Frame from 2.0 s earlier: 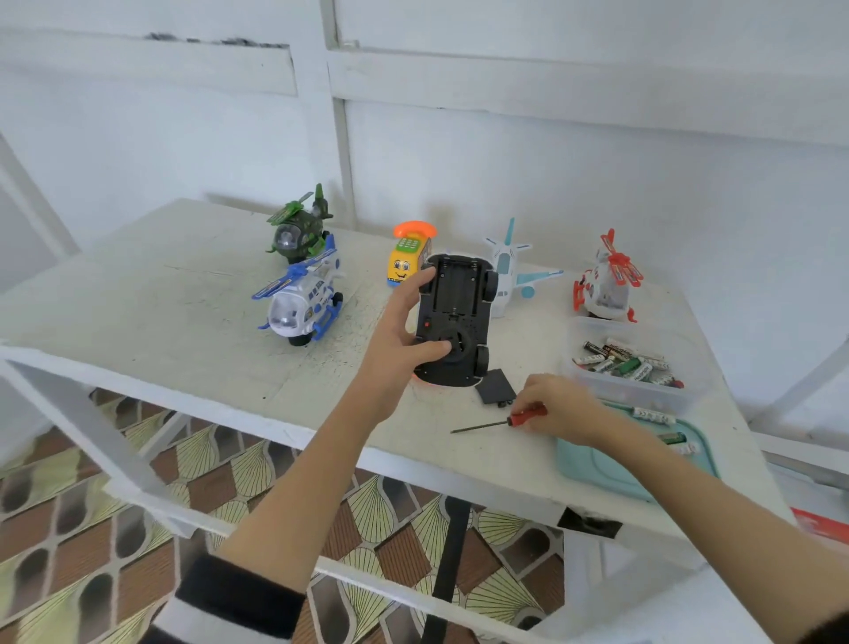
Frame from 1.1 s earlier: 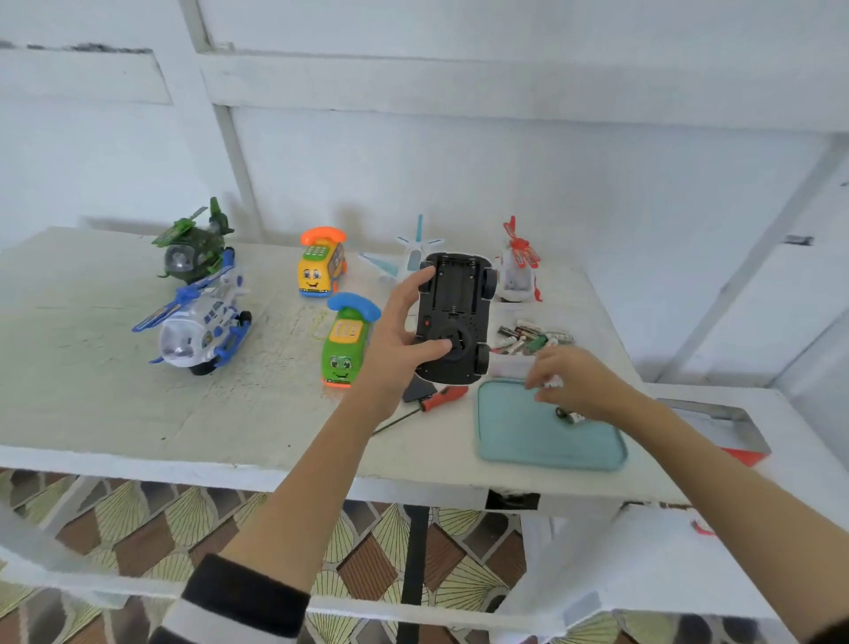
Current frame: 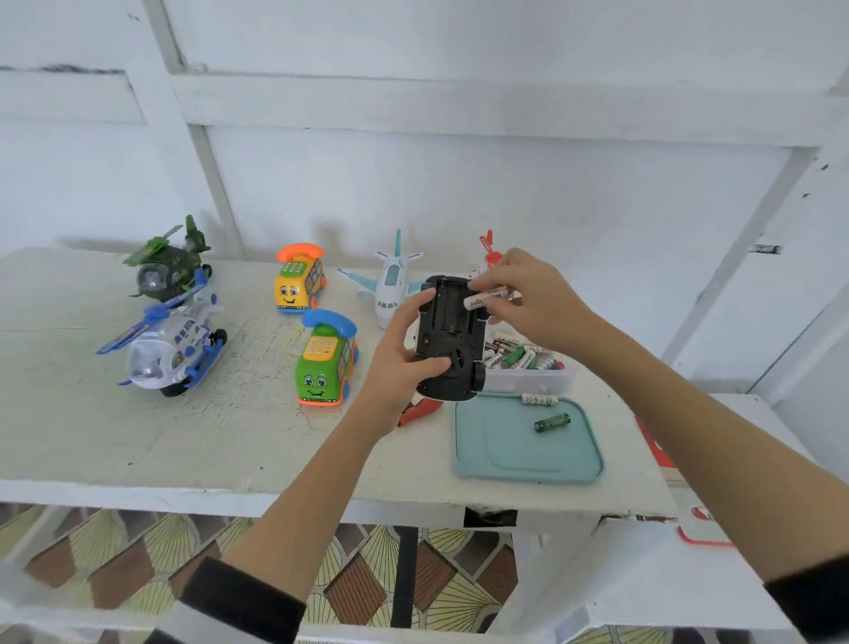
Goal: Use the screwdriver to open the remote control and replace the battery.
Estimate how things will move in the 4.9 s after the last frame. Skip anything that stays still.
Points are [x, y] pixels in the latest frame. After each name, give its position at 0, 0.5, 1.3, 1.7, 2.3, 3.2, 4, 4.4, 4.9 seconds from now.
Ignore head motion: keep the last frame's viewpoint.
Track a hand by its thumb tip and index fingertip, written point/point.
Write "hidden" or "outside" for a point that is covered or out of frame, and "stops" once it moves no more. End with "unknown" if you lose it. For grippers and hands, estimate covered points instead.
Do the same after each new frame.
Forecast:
white AA battery: [484, 299] [461, 305] [457, 292] [469, 296] [481, 314] [459, 318] [463, 310] [465, 307] [472, 312]
green AA battery: [552, 422] [552, 422] [552, 422] [552, 422] [553, 428] [450, 309] [452, 306] [452, 305] [459, 309]
right hand: [485, 299]/[469, 286] [452, 327]/[466, 314] [462, 306]/[463, 306] [515, 343]/[514, 345] [553, 430]/[545, 421] [447, 301]/[461, 293] [449, 309]/[460, 302] [542, 363]/[536, 360] [542, 409]/[529, 390]

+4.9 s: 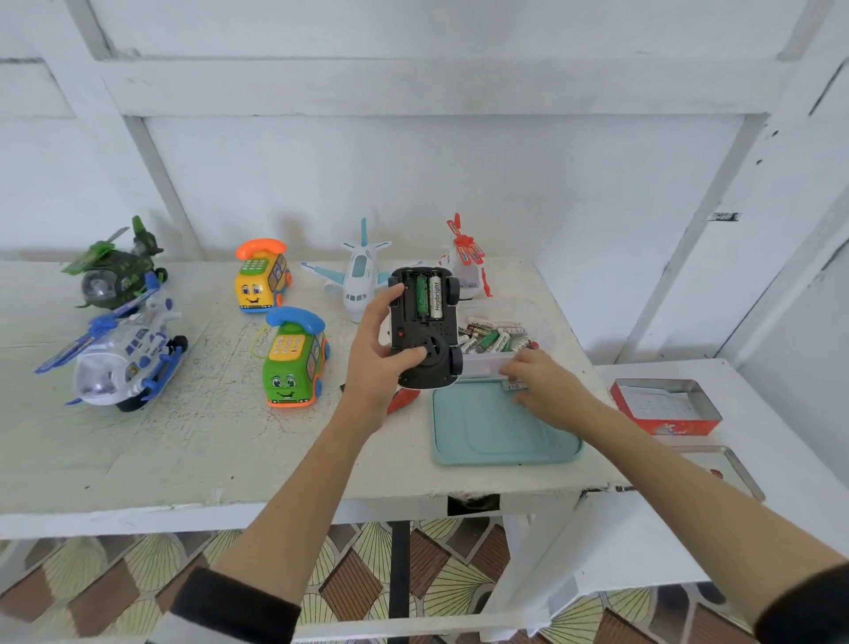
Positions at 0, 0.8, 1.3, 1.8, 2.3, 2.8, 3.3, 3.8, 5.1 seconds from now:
toy police car: [424, 327] [420, 328] [418, 334] [429, 335] [423, 337] [293, 346] [236, 392] [228, 384] [282, 358]
black battery cover: [338, 388] [338, 388] [338, 388] [338, 388] [338, 388] [338, 388] [346, 398] [336, 384] [242, 322]
white AA battery: [435, 297] [429, 301] hidden hidden hidden [299, 311] [240, 352] [228, 347] hidden
green AA battery: [422, 296] [415, 298] hidden hidden hidden [272, 315] [207, 362] [194, 355] hidden
white AA battery: [515, 385] [443, 283] [406, 295] [415, 305] [345, 311] [261, 317] [198, 366] [186, 360] hidden
left hand: [426, 356]/[408, 288] [422, 355]/[402, 288] [420, 356]/[396, 287] [427, 361]/[411, 290] [426, 363]/[408, 290] [303, 375]/[255, 305] [242, 425]/[186, 355] [239, 413]/[180, 346] [292, 384]/[240, 321]
right hand: [518, 391]/[504, 372] [445, 287]/[440, 279] [409, 309]/[419, 307] [423, 299]/[421, 290] [409, 315]/[409, 303] [401, 335]/[395, 332] [355, 399]/[363, 375] [365, 371]/[353, 366] [300, 323]/[288, 303]

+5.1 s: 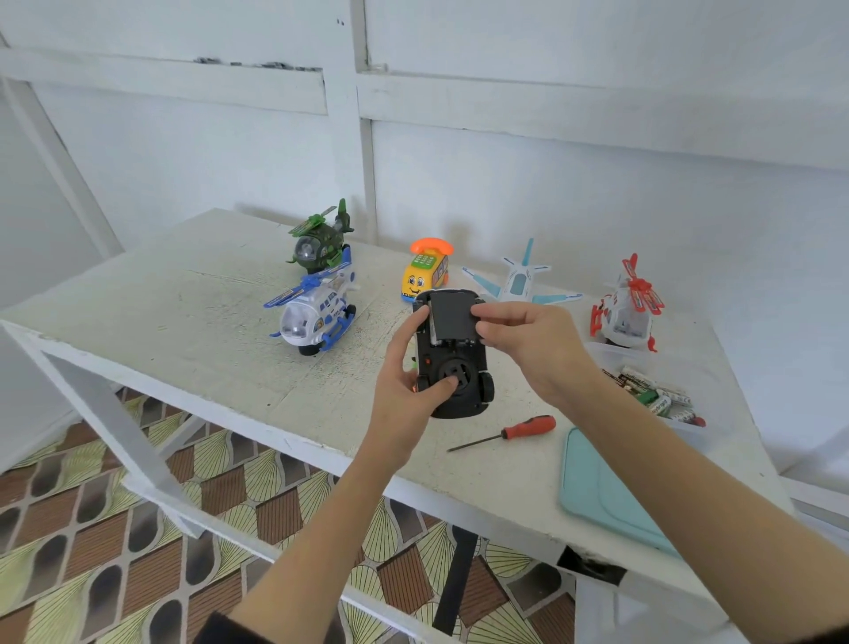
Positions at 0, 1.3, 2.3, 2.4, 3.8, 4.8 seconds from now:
toy police car: [452, 353] [459, 361] [459, 350] [459, 350] [419, 358] [396, 347]
red-handled screwdriver: [505, 434] [505, 434] [505, 434] [505, 434] [508, 415] [479, 349]
black battery cover: [454, 316] [462, 323] [456, 319] [457, 319] [416, 332] [388, 318]
left hand: [452, 379]/[429, 310] [466, 390]/[442, 318] [459, 376]/[434, 304] [460, 378]/[434, 305] [419, 385]/[393, 316] [398, 376]/[369, 306]
right hand: [477, 326]/[472, 306] [483, 329]/[482, 315] [483, 333]/[472, 301] [479, 334]/[470, 303] [526, 417]/[520, 414] [492, 348]/[496, 354]

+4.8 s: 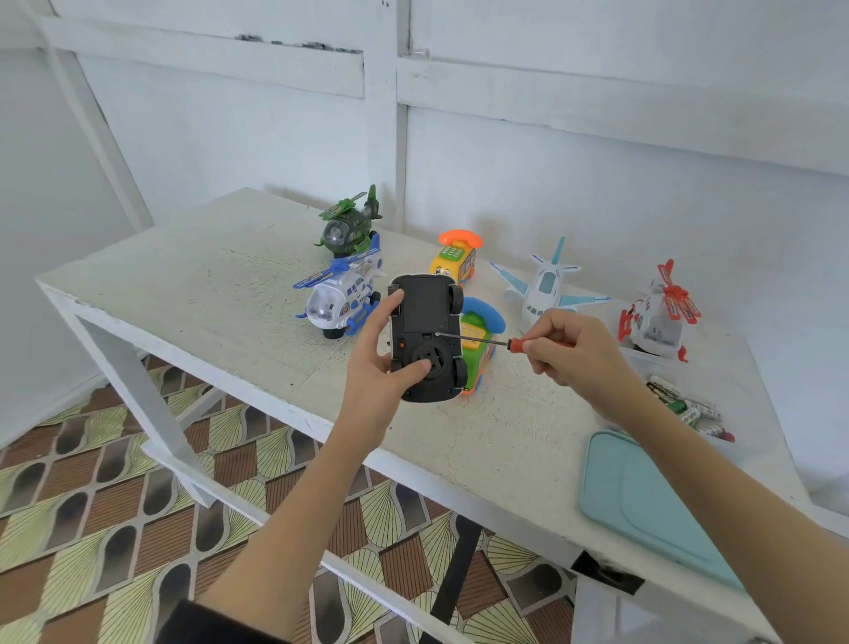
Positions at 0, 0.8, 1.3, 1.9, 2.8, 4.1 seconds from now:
toy police car: [426, 337] [436, 347] [434, 354] [429, 353] [433, 356] [419, 352]
red-handled screwdriver: [512, 345] [513, 337] [489, 327] [488, 326] [492, 329] [498, 349]
black battery cover: [426, 307] [438, 318] [435, 324] [429, 324] [433, 325] [417, 320]
left hand: [425, 366]/[402, 293] [442, 374]/[428, 298] [440, 382]/[422, 307] [435, 385]/[413, 310] [438, 386]/[420, 310] [427, 380]/[400, 305]
right hand: [524, 345]/[527, 351] [522, 336]/[517, 336] [499, 307]/[495, 294] [482, 293]/[503, 285] [484, 285]/[508, 291] [492, 341]/[522, 358]

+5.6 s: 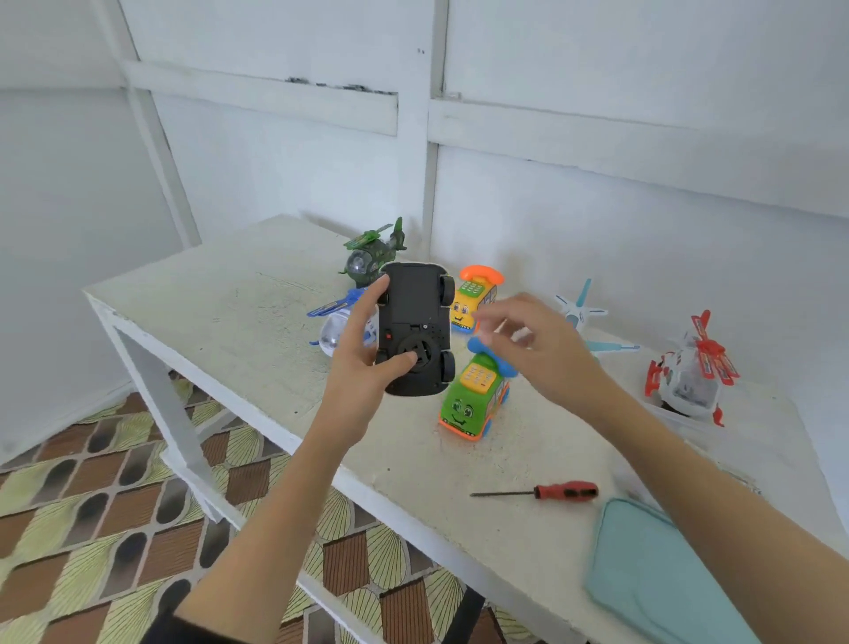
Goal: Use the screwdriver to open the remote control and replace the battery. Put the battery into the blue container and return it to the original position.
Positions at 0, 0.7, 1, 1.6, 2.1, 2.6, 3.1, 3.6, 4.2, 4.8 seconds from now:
toy police car: [415, 328] [247, 231] [204, 218] [235, 285] [257, 293] [260, 286] stops
red-handled screwdriver: [539, 493] [539, 493] [539, 493] [539, 493] [539, 493] [539, 493] [539, 493] [539, 493] [537, 491] [624, 431]
left hand: [412, 356]/[390, 280] [235, 241]/[209, 194] [177, 216]/[185, 206] [230, 295]/[207, 260] [250, 298]/[233, 264] [248, 287]/[229, 256] [275, 237]/[273, 215] [486, 327]/[498, 307] [530, 433]/[546, 418] [572, 374]/[591, 357]
right hand: [482, 334]/[469, 317] [211, 193]/[237, 161] [177, 181]/[194, 160] [220, 269]/[241, 251] [244, 279]/[267, 259] [251, 272]/[276, 251] [282, 242]/[290, 229] [531, 374]/[529, 354] [565, 491]/[551, 469] [641, 441]/[638, 427]

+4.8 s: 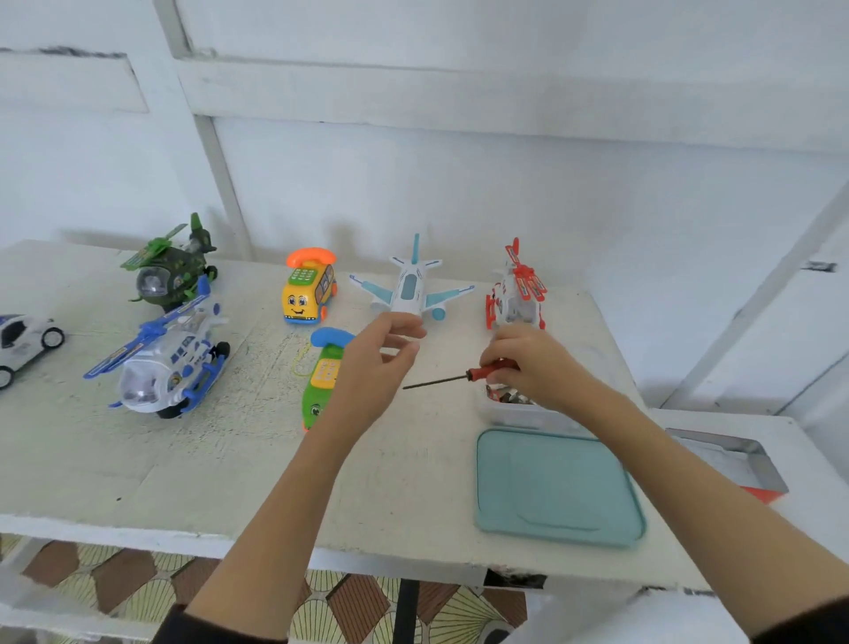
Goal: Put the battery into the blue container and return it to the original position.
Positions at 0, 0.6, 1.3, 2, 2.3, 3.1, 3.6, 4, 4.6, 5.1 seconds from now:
red-handled screwdriver: [471, 374] [553, 402] hidden hidden hidden hidden hidden hidden hidden hidden
teal container lid: [557, 485] [557, 485] [548, 481] [541, 472] [534, 487] [547, 376] [543, 369] [544, 371] [540, 382] [538, 383]
left hand: [410, 342]/[422, 321] [486, 365]/[503, 350] [473, 470]/[478, 430] [446, 479]/[458, 454] [445, 489]/[444, 455] [476, 396]/[469, 364] [479, 380]/[472, 355] [479, 383]/[470, 356] [477, 390]/[470, 359] [479, 364]/[466, 336]
right hand: [487, 377]/[482, 365] [560, 384]/[553, 373] [630, 467]/[603, 436] [627, 475]/[631, 479] [616, 509]/[609, 476] [627, 394]/[621, 367] [614, 385]/[604, 372] [615, 384]/[608, 364] [607, 385]/[601, 363] [589, 370]/[589, 345]

